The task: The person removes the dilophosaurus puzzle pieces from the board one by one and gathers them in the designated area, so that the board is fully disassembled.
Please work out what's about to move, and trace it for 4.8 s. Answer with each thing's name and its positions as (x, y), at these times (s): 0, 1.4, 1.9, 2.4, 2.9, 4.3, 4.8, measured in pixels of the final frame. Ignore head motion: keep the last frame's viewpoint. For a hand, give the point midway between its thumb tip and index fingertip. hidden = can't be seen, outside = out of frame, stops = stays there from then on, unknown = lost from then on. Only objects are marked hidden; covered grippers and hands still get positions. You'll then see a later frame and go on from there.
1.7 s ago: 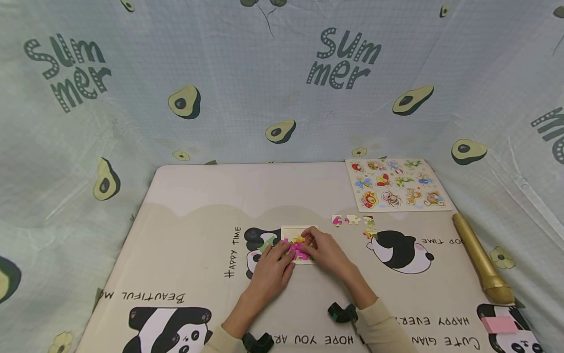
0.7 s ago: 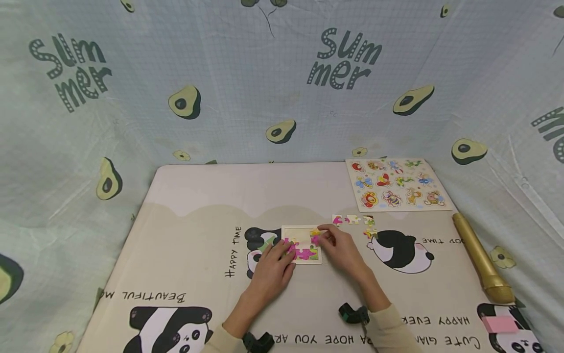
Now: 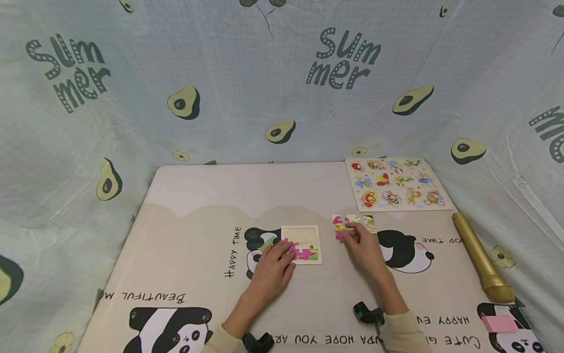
pink and yellow puzzle piece: (340, 232) (354, 233) stops
right hand: (341, 231) (351, 236) (352, 236) (345, 230) (321, 228) (289, 243) (290, 243)

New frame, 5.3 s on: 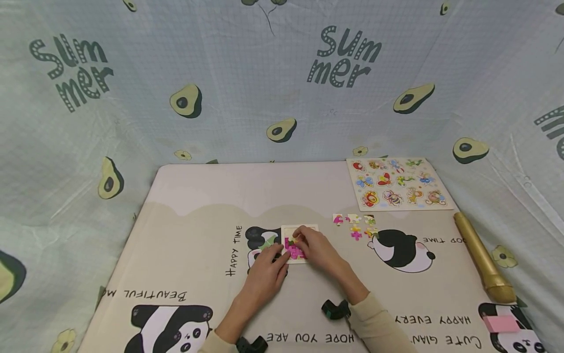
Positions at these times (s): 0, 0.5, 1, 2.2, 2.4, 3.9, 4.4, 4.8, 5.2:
pink and dark green edge puzzle piece: (290, 242) (291, 240) (302, 236) (338, 232) stops
right hand: (291, 240) (291, 238) (303, 234) (338, 230) (341, 230) (331, 234) (318, 240) (311, 247) (310, 251)

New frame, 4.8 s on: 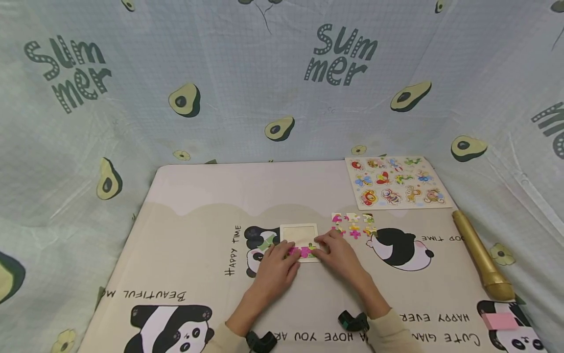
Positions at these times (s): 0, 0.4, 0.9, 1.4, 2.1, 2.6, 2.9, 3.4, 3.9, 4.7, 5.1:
green and pink corner puzzle piece: (312, 250) (313, 249) (313, 250) (313, 250) (315, 249) (328, 245) (342, 244) (366, 245) (373, 246) stops
right hand: (310, 246) (308, 250) (309, 252) (309, 251) (313, 249) (328, 243) (343, 242) (367, 240) (377, 241) (371, 242) (357, 232)

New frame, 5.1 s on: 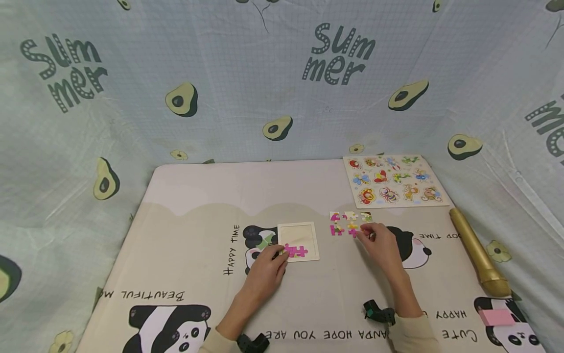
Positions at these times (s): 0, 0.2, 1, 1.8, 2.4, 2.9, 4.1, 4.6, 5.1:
mostly pink edge puzzle piece: (300, 251) (300, 251) (300, 251) (299, 251) (300, 251) (304, 249) (348, 241) (358, 244) (357, 245)
right hand: (356, 231) (345, 229) (308, 238) (297, 252) (298, 250) (305, 247) (351, 236) (360, 238) (356, 242)

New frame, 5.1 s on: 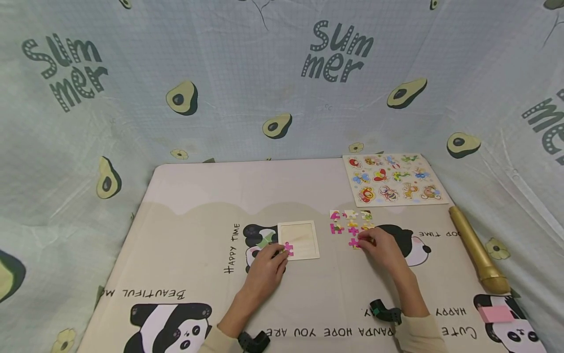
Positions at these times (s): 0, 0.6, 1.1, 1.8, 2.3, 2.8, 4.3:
right hand: (355, 240) (353, 244) (345, 233) (307, 237) (291, 245) (286, 250) (286, 248)

